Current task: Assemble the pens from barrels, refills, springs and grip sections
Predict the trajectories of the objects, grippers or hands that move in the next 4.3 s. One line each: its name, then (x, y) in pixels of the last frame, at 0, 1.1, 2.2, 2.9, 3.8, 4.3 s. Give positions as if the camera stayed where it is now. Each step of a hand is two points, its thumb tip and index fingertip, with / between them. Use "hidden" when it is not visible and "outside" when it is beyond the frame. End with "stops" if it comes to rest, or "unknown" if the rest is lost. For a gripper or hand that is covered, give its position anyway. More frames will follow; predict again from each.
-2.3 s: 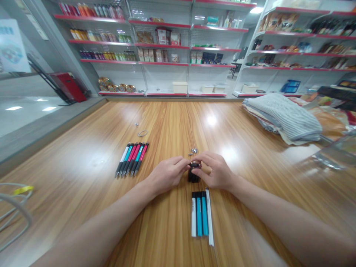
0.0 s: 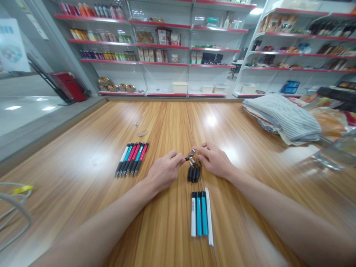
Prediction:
right hand: (201, 156)/(194, 148) (198, 157)/(192, 154) (197, 157)/(195, 156) (195, 161)/(191, 159) (195, 162)/(196, 165) (196, 162)/(196, 165)

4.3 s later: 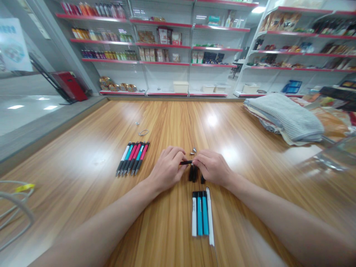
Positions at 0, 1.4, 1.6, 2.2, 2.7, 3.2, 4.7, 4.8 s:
pink pen with black grip: (184, 162) (186, 157) (183, 152) (189, 153) (188, 154) (190, 154) (196, 154) (196, 154)
left hand: (186, 164)/(187, 161) (180, 155)/(179, 154) (175, 150)/(178, 150) (173, 147)/(169, 162) (173, 150)/(171, 160) (176, 151)/(170, 168) (182, 159)/(181, 161) (181, 158)/(180, 160)
right hand: (196, 161)/(197, 165) (197, 159)/(195, 155) (195, 162)/(195, 157) (201, 156)/(197, 152) (199, 159)/(197, 156) (204, 156)/(197, 151) (217, 147)/(204, 153) (221, 149)/(206, 152)

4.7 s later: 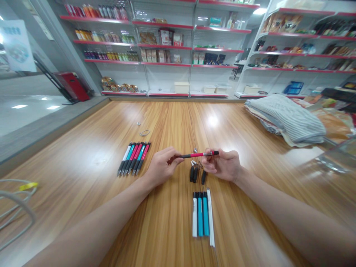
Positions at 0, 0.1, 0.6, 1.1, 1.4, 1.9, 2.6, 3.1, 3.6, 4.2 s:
pink pen with black grip: (196, 155) (197, 155) (197, 156) (179, 143) (163, 147) (130, 143) (125, 151) (122, 156) (117, 156) (121, 157)
left hand: (183, 160)/(182, 161) (182, 159)/(181, 160) (182, 158)/(180, 159) (174, 151)/(170, 156) (165, 158)/(156, 160) (132, 150)/(127, 151) unknown
right hand: (218, 148)/(205, 154) (222, 150)/(207, 153) (222, 155)/(210, 156) (222, 143)/(206, 141) (219, 146)/(207, 144) (216, 146)/(207, 145) stops

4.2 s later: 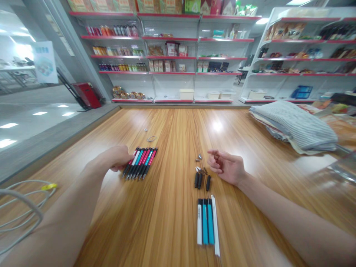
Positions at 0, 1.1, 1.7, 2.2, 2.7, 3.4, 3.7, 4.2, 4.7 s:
white pen barrel: (200, 222) (200, 222) (198, 222) (190, 206) (193, 205) (179, 172) (180, 172) (191, 180) (189, 177)
left hand: (138, 159)/(128, 164) (177, 175)/(187, 171) (187, 208)/(201, 212) (184, 195)/(193, 195) (187, 201)/(195, 200) (180, 167)/(181, 173) (182, 169)/(184, 170) (194, 183)/(199, 179) (192, 181)/(192, 180)

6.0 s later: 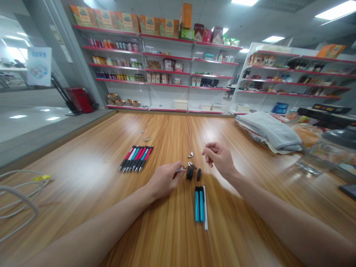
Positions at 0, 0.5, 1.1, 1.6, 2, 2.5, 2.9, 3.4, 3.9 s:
thin white pen refill: (205, 158) (203, 158) (194, 157) (193, 158) (193, 157) (187, 165) (190, 163) (206, 160) (204, 160)
right hand: (206, 150)/(206, 148) (203, 156)/(201, 155) (191, 163)/(194, 163) (192, 162)/(195, 164) (193, 162)/(194, 164) (189, 168)/(188, 167) (191, 166)/(188, 166) (201, 161)/(194, 165) (198, 162)/(191, 167)

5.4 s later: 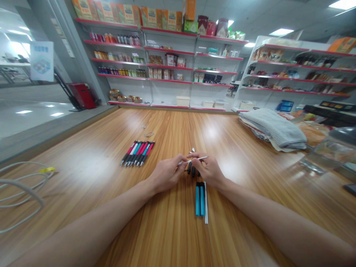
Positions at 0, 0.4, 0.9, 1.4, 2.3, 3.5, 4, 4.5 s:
white pen barrel: (180, 164) (165, 157) (166, 155) hidden hidden hidden hidden hidden
thin white pen refill: (194, 159) (165, 141) (170, 143) (187, 155) (187, 159) (190, 161) (190, 161) (185, 162)
left hand: (186, 165)/(187, 164) (165, 146)/(168, 147) (169, 148)/(170, 150) (181, 159)/(180, 159) (177, 163)/(178, 164) (183, 166)/(183, 168) (183, 168)/(184, 167) (184, 165)/(179, 168)
right hand: (194, 160)/(189, 159) (193, 160)/(191, 157) (186, 175)/(185, 171) (196, 157)/(194, 158) (200, 158)/(198, 161) (194, 162)/(192, 165) (194, 161)/(192, 161) (203, 157)/(200, 158)

